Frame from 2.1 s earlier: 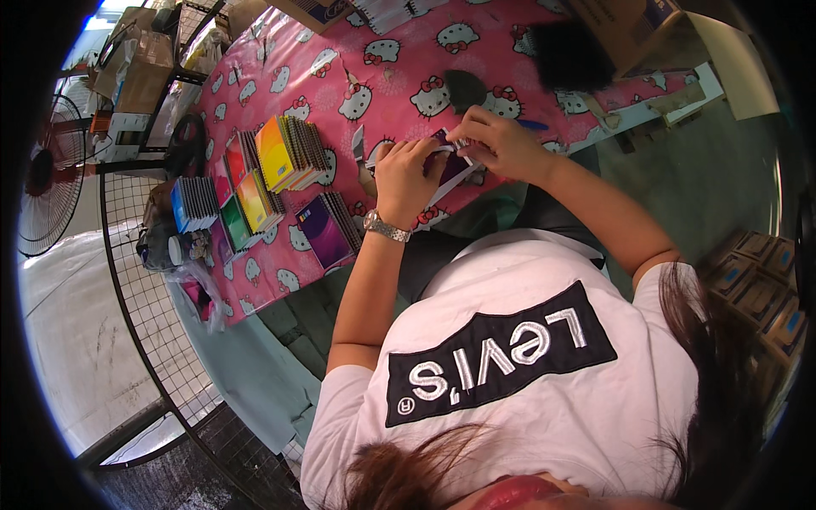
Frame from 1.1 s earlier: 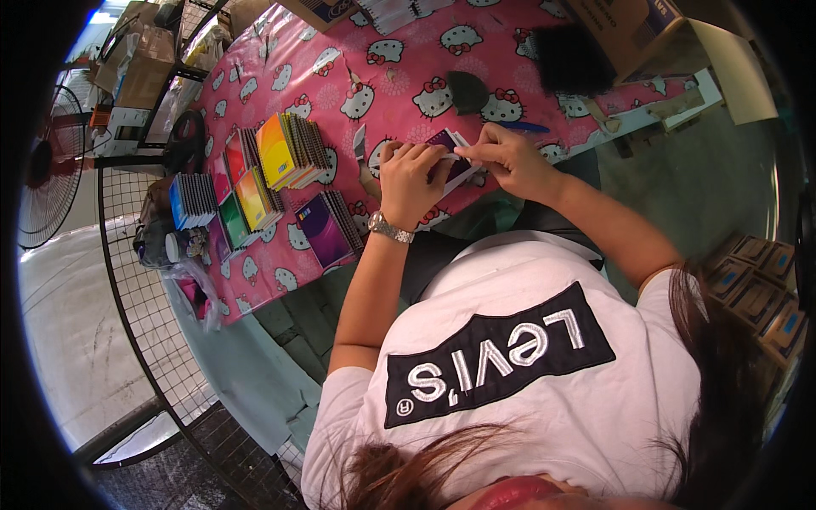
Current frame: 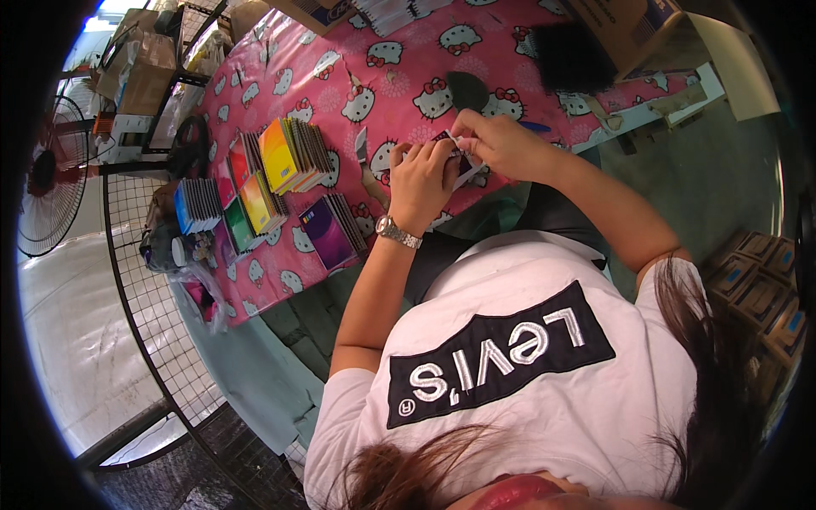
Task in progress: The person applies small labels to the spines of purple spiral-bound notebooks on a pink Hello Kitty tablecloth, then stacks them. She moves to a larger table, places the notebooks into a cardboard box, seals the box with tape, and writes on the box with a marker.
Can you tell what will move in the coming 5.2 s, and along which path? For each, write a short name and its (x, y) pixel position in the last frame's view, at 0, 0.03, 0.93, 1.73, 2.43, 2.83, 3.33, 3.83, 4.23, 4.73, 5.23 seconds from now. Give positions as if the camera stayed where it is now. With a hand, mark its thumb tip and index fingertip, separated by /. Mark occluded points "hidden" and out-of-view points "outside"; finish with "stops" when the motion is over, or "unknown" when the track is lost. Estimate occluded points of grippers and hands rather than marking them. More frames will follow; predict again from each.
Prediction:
purple spiral notebook: (455, 159) (455, 159) (452, 166) (448, 170) (448, 169) (449, 169) (453, 166) (447, 170) (441, 172) (444, 164) (448, 164)
dark green rubber pad: (467, 92) (467, 92) (477, 142) (470, 138) (472, 136) (468, 130) (469, 130) (457, 147) (454, 139) (444, 134) (441, 117)
left hand: (453, 159)/(450, 144) (453, 159)/(449, 145) (458, 168)/(445, 154) (448, 167)/(438, 151) (449, 161)/(439, 146) (446, 162)/(433, 149) (450, 161)/(442, 148) (451, 167)/(437, 153) (429, 159)/(419, 143) stops
right hand: (461, 153)/(462, 135) (460, 156)/(461, 136) (485, 144)/(468, 150) (472, 116)/(455, 135) (475, 117)/(455, 130) (461, 112)/(446, 128) (472, 114)/(453, 126) (460, 137)/(454, 142) (461, 132)/(452, 139) (451, 127)/(445, 132) (443, 104)/(431, 117)

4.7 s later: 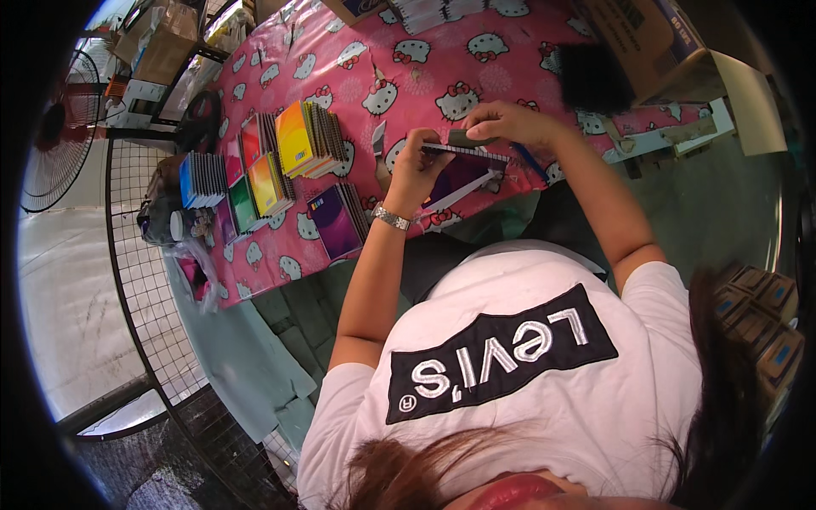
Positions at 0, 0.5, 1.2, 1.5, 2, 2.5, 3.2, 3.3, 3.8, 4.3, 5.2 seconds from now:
purple spiral notebook: (460, 166) (464, 167) (471, 161) (444, 150) (385, 133) (403, 150) (426, 175) (429, 177) (429, 173) (431, 169) (451, 155)
dark green rubber pad: (467, 136) (467, 119) (468, 98) (538, 89) stops
left hand: (450, 157)/(438, 139) (449, 158)/(437, 141) (448, 155)/(442, 145) (433, 150)/(427, 148) (385, 139)/(379, 142) (400, 154)/(395, 155) (424, 171)/(417, 168) stops
right hand: (473, 130)/(466, 134) (470, 107)/(455, 118) (471, 108)/(479, 103) (459, 139)/(464, 124) (394, 125)/(386, 109) (413, 142)/(407, 133) (450, 172)/(442, 164) (451, 172)/(442, 165) (433, 163)/(424, 154) (436, 163)/(433, 146) (525, 152)/(527, 127)

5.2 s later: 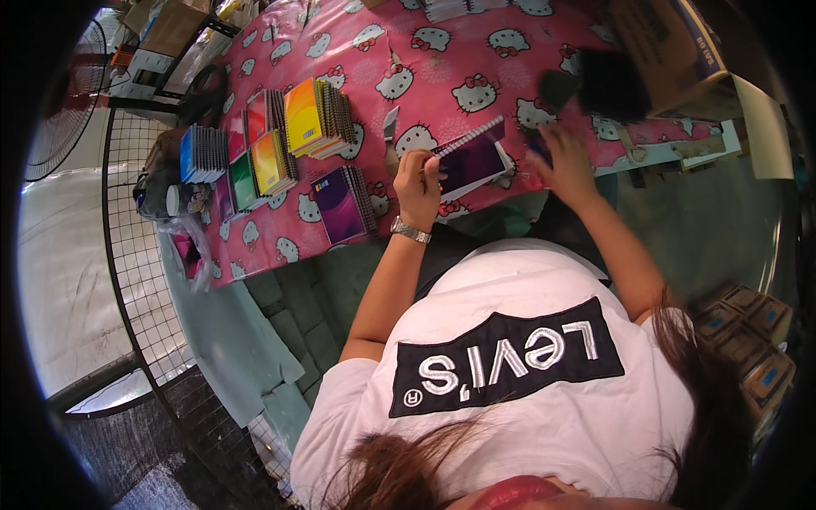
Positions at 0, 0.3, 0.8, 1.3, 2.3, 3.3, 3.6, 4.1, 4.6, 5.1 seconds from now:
purple spiral notebook: (467, 147) (465, 142) (464, 143) (335, 203) stops
purple spiral notebook: (474, 168) (474, 168) (474, 168) (474, 168) (476, 153) (489, 152) (496, 159) (505, 151) (514, 153) (515, 157)
blue-handled pliers: (537, 145) (540, 149) (456, 184) (537, 150) (571, 164) stops
left hand: (437, 158)/(430, 151) (436, 159)/(429, 151) (426, 169)/(428, 156) (319, 227)/(316, 227) (473, 184)/(471, 174) (465, 167)/(458, 147) (462, 161)/(462, 143) (467, 154)/(462, 147) (472, 158)/(466, 151) (472, 161)/(466, 153)
right hand: (538, 151)/(542, 126) (528, 171)/(538, 136) (470, 211)/(465, 171) (545, 163)/(547, 133) (596, 65)/(596, 56) (483, 144)/(487, 144) (483, 169)/(483, 158) (497, 148)/(483, 137) (500, 150)/(490, 145) (500, 159)/(493, 156)

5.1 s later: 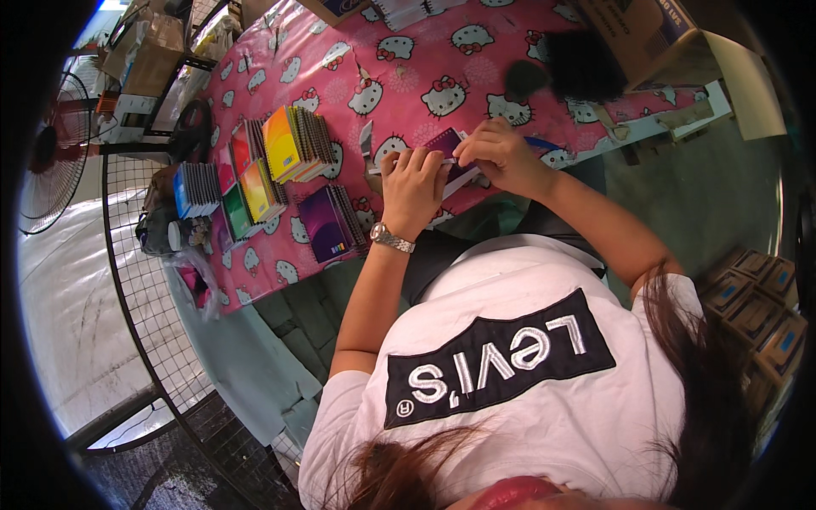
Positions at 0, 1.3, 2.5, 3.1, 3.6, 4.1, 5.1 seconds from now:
purple spiral notebook: (450, 168) (429, 170) (428, 172) (430, 173) (430, 166) (444, 168) (446, 173)
dark green rubber pad: (524, 79) (491, 87) (457, 164) (426, 151) (434, 139) (427, 129) (441, 152)
left hand: (446, 165)/(440, 158) (440, 173)/(436, 163) (443, 182)/(427, 165) (415, 170)/(406, 159) (423, 166)/(416, 151) (432, 167)/(425, 152) (438, 169)/(423, 155)
right hand: (473, 160)/(465, 158) (473, 106)/(492, 88) (456, 170)/(437, 164) (434, 159)/(417, 150) (436, 140)/(417, 134) (434, 134)/(420, 131) (453, 154)/(433, 150)

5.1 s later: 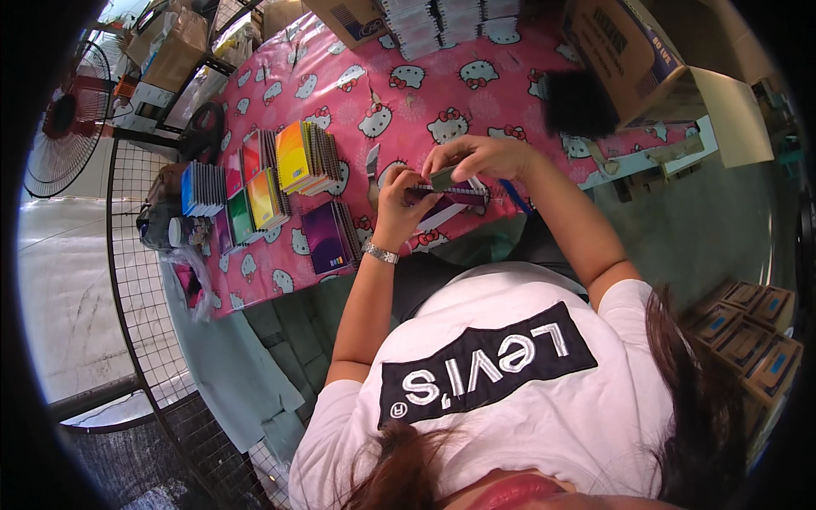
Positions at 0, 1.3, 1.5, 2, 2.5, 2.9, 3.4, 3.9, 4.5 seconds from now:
purple spiral notebook: (445, 200) (440, 173) (440, 172) (439, 173) (324, 235) (328, 232) hidden hidden hidden
dark green rubber pad: (442, 178) (485, 126) (485, 126) (485, 126) (485, 126) (485, 126) (485, 126) (485, 126) hidden
blue-handled pliers: (513, 195) (426, 204) (429, 205) (419, 206) (486, 185) (495, 175) hidden hidden hidden
left hand: (438, 196)/(425, 181) (406, 189)/(404, 181) (407, 190)/(407, 182) (407, 192)/(406, 186) (325, 200)/(322, 197) (316, 219)/(303, 208) (372, 129)/(360, 110) (485, 109)/(482, 92) (662, 202)/(658, 195)
right hand: (453, 181)/(435, 177) (436, 228)/(430, 192) (438, 228)/(432, 193) (427, 224)/(424, 211) (492, 199)/(491, 168) (500, 197)/(495, 170) (486, 192)/(482, 164) (497, 184)/(483, 156) (743, 333)/(747, 331)

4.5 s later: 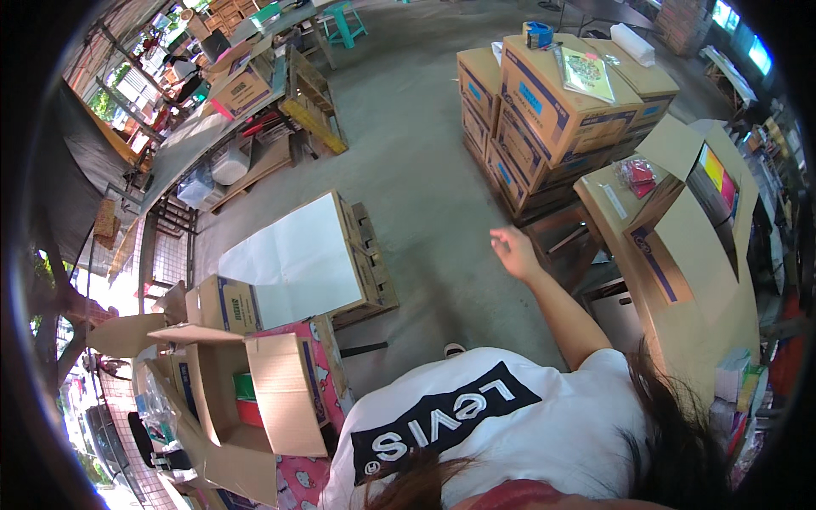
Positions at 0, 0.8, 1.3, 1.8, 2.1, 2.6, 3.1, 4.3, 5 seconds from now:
blue tape dispenser with tape roll: (537, 34) (537, 34) (537, 34) (551, 49) (529, 24) (505, 0) (411, 10) outside outside
black marker: hidden hidden (592, 34) (566, 50) (507, 29) (449, 16) (417, 12) outside hidden
left hand: (376, 369)/(372, 365) (383, 222)/(381, 222) (393, 172)/(390, 177) (376, 134)/(378, 138) (376, 84)/(376, 88) (356, 79)/(357, 82) (351, 55)/(353, 56) (347, 14)/(347, 16) outside
right hand: (492, 243)/(492, 232) (570, 51)/(579, 53) (582, 37)/(585, 41) (551, 56)/(567, 53) (520, 33)/(536, 33) (503, 8)/(512, 11) (409, 14)/(415, 16) outside outside

